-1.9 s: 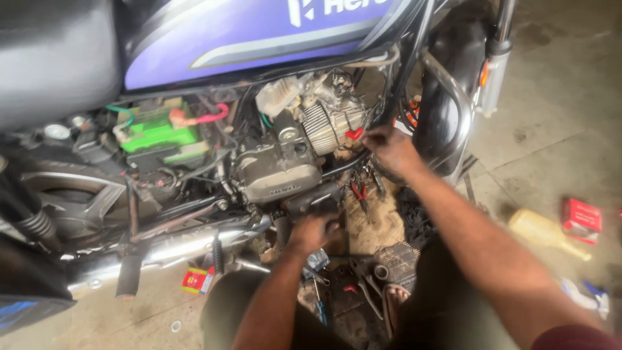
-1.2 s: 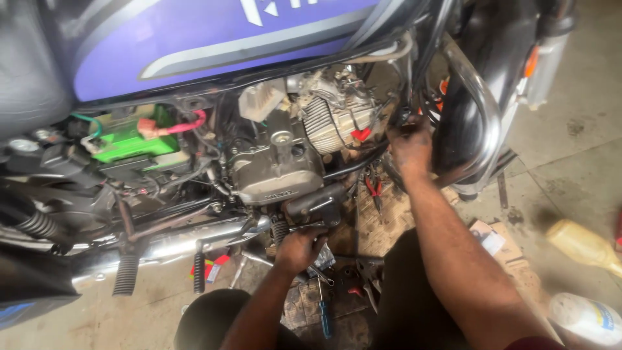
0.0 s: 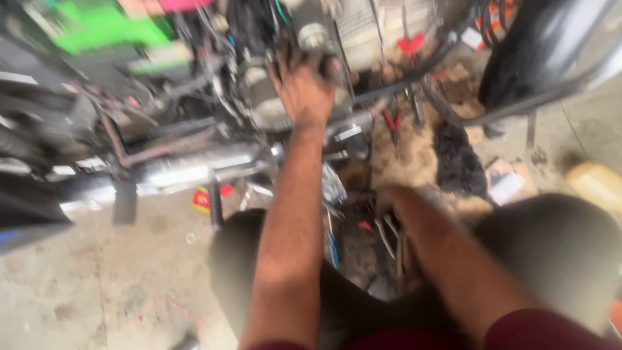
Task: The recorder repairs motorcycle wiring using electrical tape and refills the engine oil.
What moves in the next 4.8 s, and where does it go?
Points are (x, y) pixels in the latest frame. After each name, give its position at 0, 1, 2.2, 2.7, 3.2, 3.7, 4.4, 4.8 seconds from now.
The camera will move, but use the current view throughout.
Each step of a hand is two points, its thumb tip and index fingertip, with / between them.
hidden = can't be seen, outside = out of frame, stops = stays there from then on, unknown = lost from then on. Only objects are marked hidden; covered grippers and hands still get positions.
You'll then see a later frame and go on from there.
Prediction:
metal pliers with pale handles: (387, 227) (374, 143) (356, 41) (360, 21) (365, 37) (440, 112) hidden hidden
left hand: (329, 57)/(319, 43) (323, 41)/(314, 27) (336, 47)/(294, 2) (339, 59)/(294, 10) (334, 46)/(306, 24) (310, 27)/(289, 30) (314, 32)/(285, 37) (315, 36)/(309, 34)
right hand: (376, 206)/(391, 194) (381, 132)/(384, 121) (387, 67)/(371, 20) (410, 40)/(362, 10) (421, 59)/(376, 12) (457, 147)/(462, 83) (524, 194)/(527, 187) (533, 150)/(533, 151)

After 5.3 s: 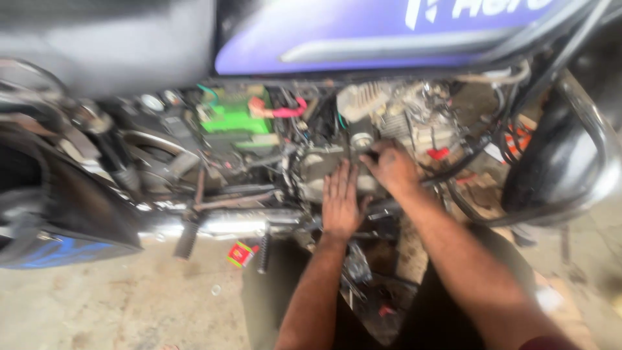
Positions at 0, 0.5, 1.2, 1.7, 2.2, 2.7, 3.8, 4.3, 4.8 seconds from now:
grey Castrol oil bottle: hidden hidden hidden hidden hidden hidden outside outside (384, 337)
red bottle cap: hidden hidden hidden hidden hidden hidden outside outside (357, 305)
black oil filler dipstick cap: (370, 157) (368, 165) (367, 164) (370, 162) (369, 161) (424, 136) hidden hidden hidden
left hand: (370, 197)/(352, 164) (371, 203)/(352, 175) (368, 204)/(352, 175) (367, 203)/(353, 174) (366, 203)/(351, 174) (365, 204)/(351, 175) outside outside outside/(377, 334)
right hand: (361, 159)/(376, 149) (371, 162)/(365, 164) (360, 167)/(378, 144) (361, 170)/(389, 128) (363, 167)/(391, 122) (413, 135)/(420, 116) (406, 275)/(405, 269) (366, 266)/(350, 258) (403, 315)/(370, 277)

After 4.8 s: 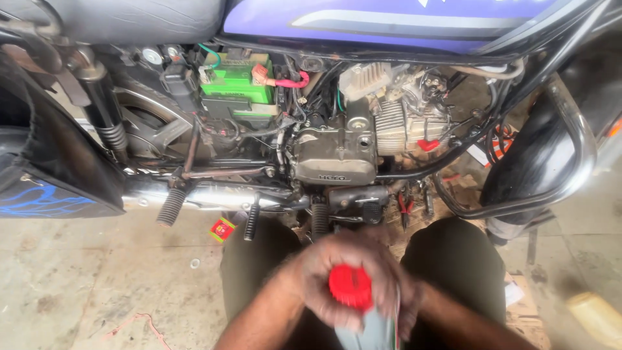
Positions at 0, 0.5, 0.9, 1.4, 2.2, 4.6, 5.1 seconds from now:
grey Castrol oil bottle: (369, 321) (384, 251) (380, 250) (376, 235) (411, 213) hidden (434, 225)
red bottle cap: (350, 286) (362, 205) (352, 199) (355, 183) (195, 288) hidden hidden
left hand: (353, 348)/(368, 315) (354, 220)/(358, 176) (364, 201)/(353, 169) (360, 191)/(348, 169) (211, 290)/(189, 277) (214, 258)/(201, 254) unknown
right hand: (387, 303)/(359, 264) (390, 269)/(384, 231) (387, 266)/(378, 233) (372, 250)/(382, 215) (407, 238)/(416, 200) unknown

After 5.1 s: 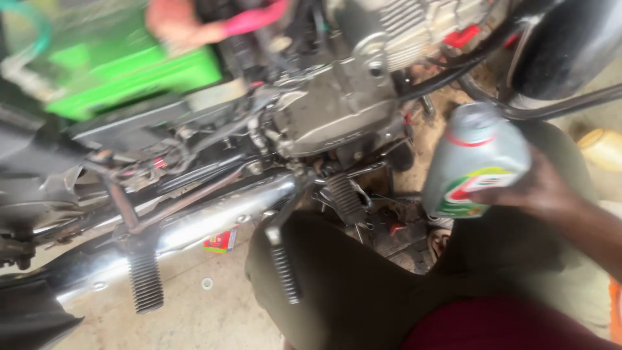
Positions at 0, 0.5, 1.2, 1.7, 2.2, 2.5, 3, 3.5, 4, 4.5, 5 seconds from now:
grey Castrol oil bottle: (473, 167) (365, 243) (338, 233) (390, 236) (365, 239) (361, 240) (359, 229) (365, 234) (367, 232) stops
thin screwdriver with green handle: hidden hidden hidden hidden hidden (461, 197) (457, 195) (441, 203) (441, 211) (431, 208) (422, 171)
right hand: (475, 198)/(478, 139) (401, 274)/(373, 212) (360, 244)/(358, 227) (362, 252)/(359, 238) unknown

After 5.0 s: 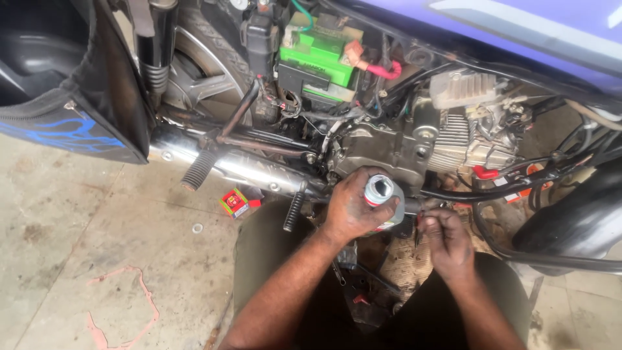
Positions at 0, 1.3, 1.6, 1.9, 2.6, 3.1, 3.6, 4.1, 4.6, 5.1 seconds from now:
thin screwdriver with green handle: (432, 210) (438, 227) (472, 225) hidden hidden hidden (397, 183) (411, 197) hidden hidden
left hand: (396, 202)/(383, 176) (408, 201)/(399, 174) (409, 201)/(400, 175) (409, 201)/(393, 165) (406, 206)/(397, 175) (403, 206)/(396, 178) (408, 203)/(401, 172) (409, 204)/(398, 172) (409, 201)/(400, 174) (399, 192)/(391, 174)
right hand: (430, 222)/(431, 215) (426, 233)/(423, 223) (451, 230)/(443, 220) (410, 178)/(405, 166) (410, 185)/(404, 170) (411, 190)/(393, 178) (394, 202)/(401, 192) (399, 204)/(402, 189) (445, 224)/(441, 223) (398, 275)/(409, 240)

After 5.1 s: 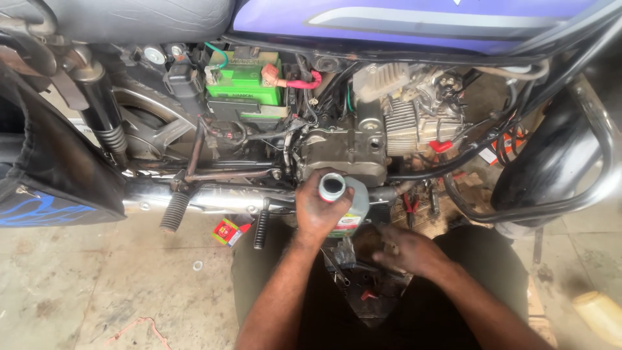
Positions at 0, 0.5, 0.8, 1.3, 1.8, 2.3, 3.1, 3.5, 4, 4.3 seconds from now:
grey Castrol oil bottle: (345, 204) (427, 196) (427, 188) (428, 187) (427, 187) (430, 186) stops
left hand: (351, 189)/(340, 175) (425, 188)/(407, 155) (415, 211)/(396, 182) (412, 201)/(399, 179) (414, 200)/(400, 179) stops
right hand: (381, 266)/(384, 230) (418, 220)/(446, 184) (417, 205)/(446, 174) (418, 203)/(449, 173) (414, 204)/(446, 170) (423, 203)/(450, 170) (423, 202)/(453, 170) (424, 201)/(453, 166) stops

